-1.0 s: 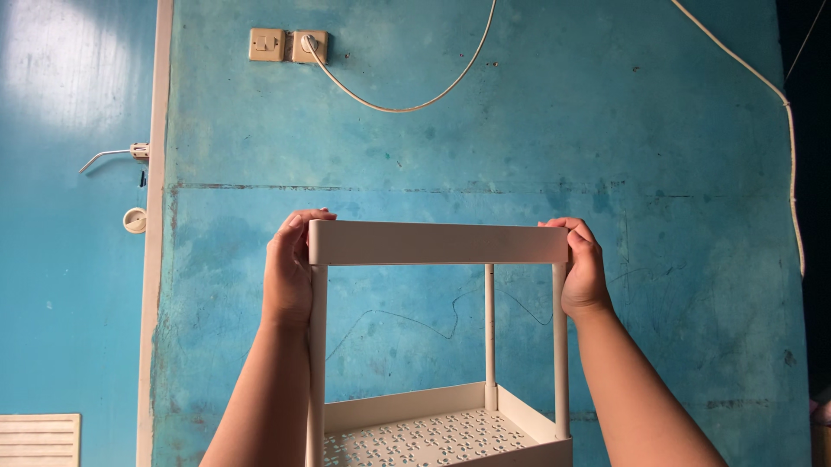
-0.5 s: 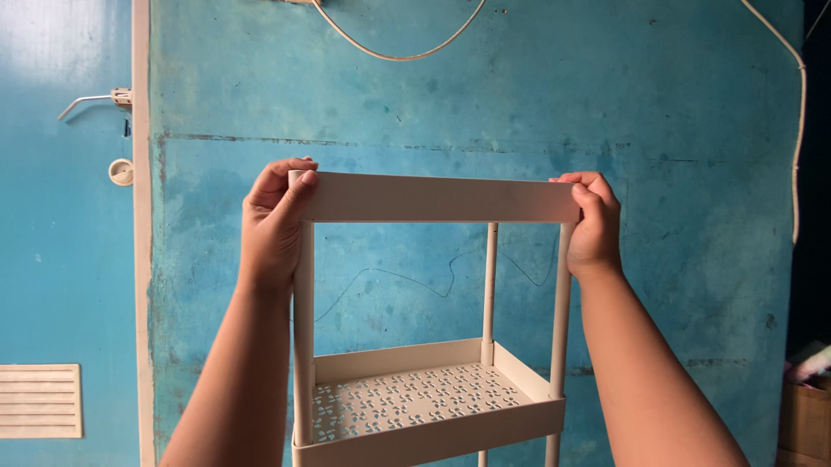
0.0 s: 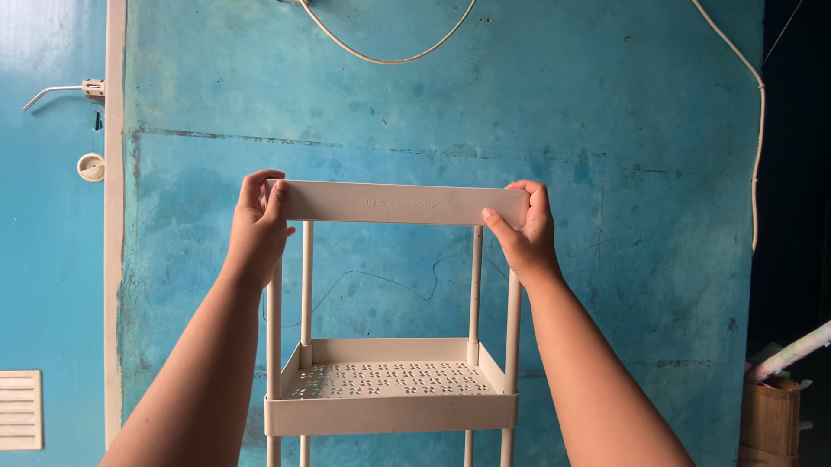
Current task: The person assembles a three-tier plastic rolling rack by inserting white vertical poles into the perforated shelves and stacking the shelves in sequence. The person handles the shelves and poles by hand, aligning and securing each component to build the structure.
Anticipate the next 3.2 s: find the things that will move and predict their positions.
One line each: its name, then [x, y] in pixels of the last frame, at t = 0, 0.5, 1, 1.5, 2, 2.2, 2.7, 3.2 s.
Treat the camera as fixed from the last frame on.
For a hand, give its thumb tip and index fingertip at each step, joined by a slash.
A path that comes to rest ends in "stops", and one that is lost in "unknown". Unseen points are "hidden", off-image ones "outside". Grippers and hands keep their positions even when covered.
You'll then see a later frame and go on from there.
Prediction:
white plastic tiered rolling rack: [392, 366] [398, 355] [398, 355] [400, 349] [398, 356] [398, 357] [401, 367] [401, 367]
left hand: [282, 185]/[282, 179] [302, 197]/[290, 181] [325, 292]/[322, 309] [331, 298]/[324, 308] [328, 344]/[301, 328] [320, 341]/[299, 330] [288, 348]/[282, 345] [286, 339]/[283, 337]
right hand: [487, 212]/[509, 188] [483, 219]/[513, 187] [487, 314]/[492, 289] [478, 322]/[486, 318] [471, 319]/[493, 310] [471, 316]/[498, 302] [504, 360]/[521, 328] [531, 377]/[537, 339]

